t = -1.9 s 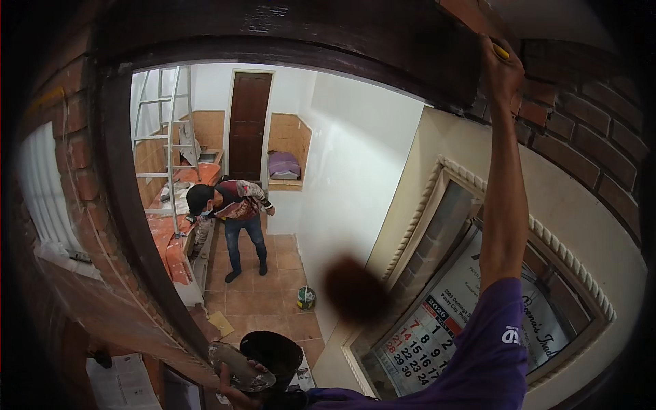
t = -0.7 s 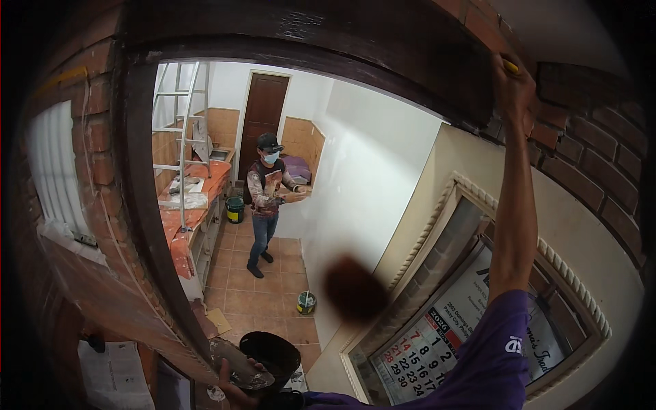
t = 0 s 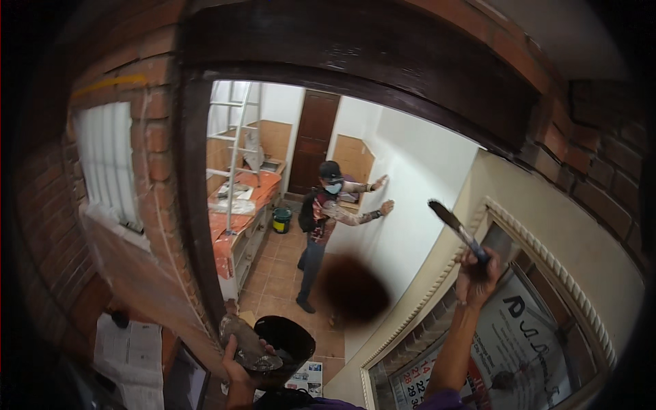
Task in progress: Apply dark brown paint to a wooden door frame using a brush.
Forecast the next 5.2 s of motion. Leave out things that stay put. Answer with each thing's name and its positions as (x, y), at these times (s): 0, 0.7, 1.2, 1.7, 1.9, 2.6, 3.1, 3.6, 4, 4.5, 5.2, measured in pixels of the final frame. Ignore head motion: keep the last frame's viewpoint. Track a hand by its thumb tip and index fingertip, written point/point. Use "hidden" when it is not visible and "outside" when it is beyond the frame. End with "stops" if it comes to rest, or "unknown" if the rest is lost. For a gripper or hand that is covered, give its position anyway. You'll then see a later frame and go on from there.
paintbrush with yellow-tipped handle: (461, 234) (385, 310) (313, 359) (272, 375) (273, 375) (307, 356) (313, 359) (311, 363) (319, 354) (343, 322) (340, 93)
cut plastic paint container with flipped-open top: (268, 347) (252, 358) (232, 372) (230, 377) (233, 376) (236, 372) (239, 370) (237, 368) (233, 361) (226, 359) (232, 345)
left hand: (229, 336)/(253, 335) (216, 353)/(240, 346) (196, 372)/(218, 362) (191, 378)/(210, 365) (194, 376)/(213, 364) unknown
right hand: (496, 266)/(488, 251) (421, 313)/(409, 306) (333, 360)/(330, 353) (280, 379)/(275, 374) (279, 380)/(275, 374) (318, 358)/(314, 355) (325, 360)/(323, 357) (322, 365)/(320, 361) (333, 355)/(330, 351) (368, 316)/(356, 316) (396, 120)/(371, 112)

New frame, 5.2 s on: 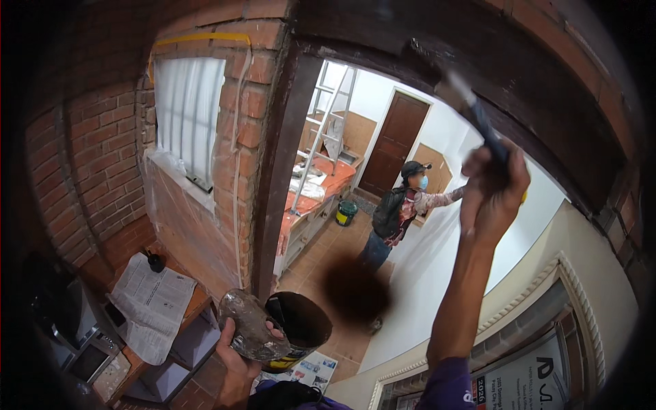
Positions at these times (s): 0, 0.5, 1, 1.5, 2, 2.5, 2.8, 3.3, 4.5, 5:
paintbrush with yellow-tipped handle: (474, 111) outside outside outside outside outside outside outside outside outside
cut plastic paint container with flipped-open top: (276, 328) (250, 329) (225, 330) (222, 328) (224, 327) (229, 331) stops
left hand: (225, 318)/(257, 312) (207, 324)/(232, 317) (186, 329)/(210, 323) (185, 328)/(207, 323) (188, 328)/(209, 323) (193, 330)/(216, 327) unknown
right hand: (520, 156)/(498, 139) outside outside outside outside outside outside outside outside outside

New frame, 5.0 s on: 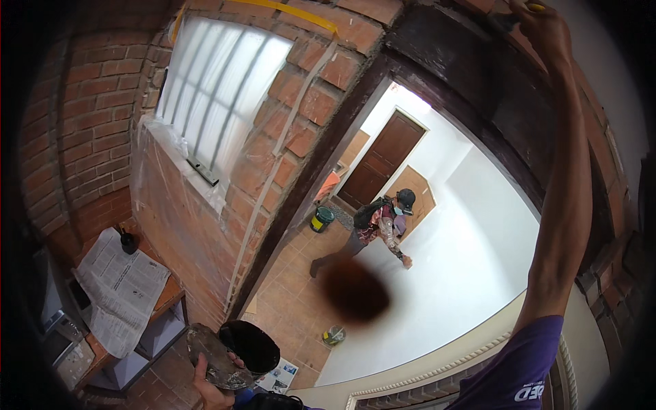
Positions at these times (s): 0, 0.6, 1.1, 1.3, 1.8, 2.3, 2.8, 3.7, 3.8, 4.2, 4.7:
paintbrush with yellow-tipped handle: (515, 8) (487, 11) (495, 13) (497, 14) (506, 17) (500, 10) (467, 1) outside outside outside (451, 8)
right hand: (516, 3)/(529, 22) outside/(502, 10) outside/(504, 7) outside/(484, 3) (513, 1)/(521, 18) outside/(513, 14) outside/(486, 3) outside/(481, 5) outside/(477, 6) outside (459, 4)/(456, 0)

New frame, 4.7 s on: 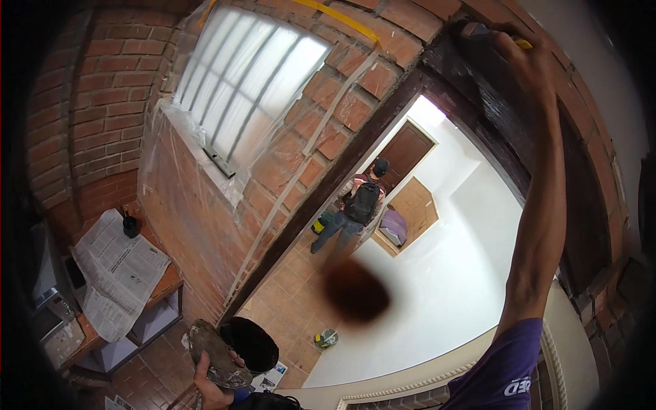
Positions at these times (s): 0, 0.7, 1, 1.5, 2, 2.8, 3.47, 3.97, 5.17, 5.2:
paintbrush with yellow-tipped handle: (490, 33) (498, 34) (502, 34) (490, 24) (513, 42) (488, 39) (483, 37) (484, 37) (500, 36) (496, 34)
right hand: (498, 31)/(494, 25) (503, 33)/(502, 27) (504, 30)/(503, 26) (496, 25)/(494, 20) (518, 42)/(517, 41) (489, 41)/(493, 33) (482, 37)/(490, 33) (487, 37)/(491, 35) (504, 37)/(503, 33) (503, 34)/(504, 32)

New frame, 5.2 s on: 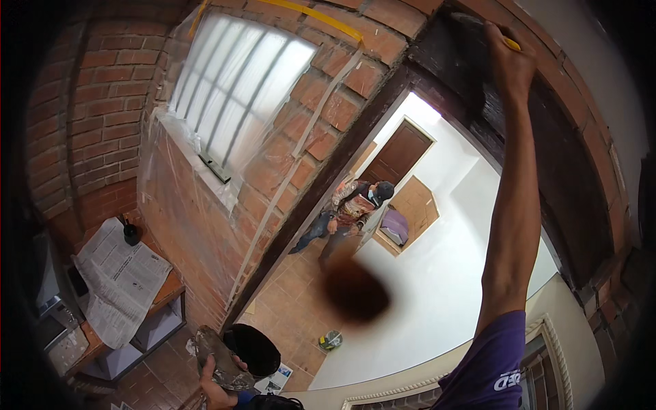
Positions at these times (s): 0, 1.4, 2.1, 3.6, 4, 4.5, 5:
paintbrush with yellow-tipped handle: (482, 27) (486, 27) (469, 32) (491, 70) (482, 54) (473, 33) (476, 29)
right hand: (488, 26)/(490, 23) (485, 29)/(486, 24) (471, 32)/(471, 26) (491, 77)/(495, 69) (482, 61)/(490, 52) (472, 36)/(479, 28) (483, 27)/(489, 30)

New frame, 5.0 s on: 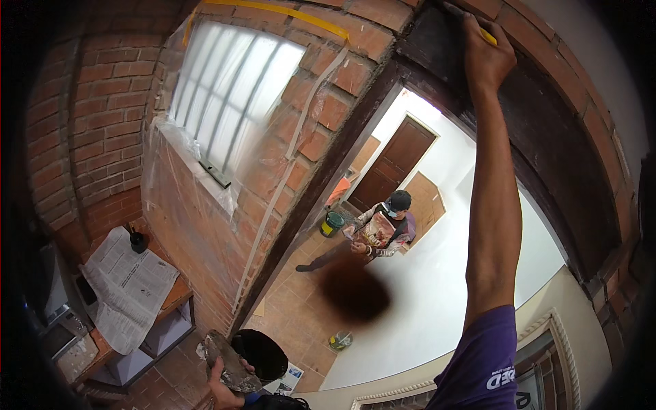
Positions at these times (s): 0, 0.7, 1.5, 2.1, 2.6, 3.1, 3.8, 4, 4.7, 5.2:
paintbrush with yellow-tipped handle: (463, 18) (444, 22) (501, 36) (539, 54) (549, 60) (531, 58) (576, 280) (519, 290) (420, 353) (382, 380)
cut plastic paint container with flipped-open top: (246, 360) (250, 362) (254, 364) (265, 362) (262, 359) (270, 356) (293, 358) (302, 360) (321, 372) (320, 372)
left hand: (214, 356)/(232, 354) (220, 358)/(239, 358) (223, 357)/(243, 359) (232, 354)/(253, 359) (231, 352)/(250, 354) (237, 347)/(257, 350) (264, 344)/(280, 345) (269, 342)/(291, 348) (285, 355)/(311, 356) (288, 358)/(310, 356)
right hand: (470, 16)/(477, 19) (455, 15)/(457, 15) (510, 38)/(508, 36) (539, 59)/(542, 63) (551, 52)/(558, 64) (547, 62)/(551, 67) (583, 319)/(577, 288) (533, 331)/(523, 309) (436, 368)/(434, 359) (391, 378)/(389, 377)

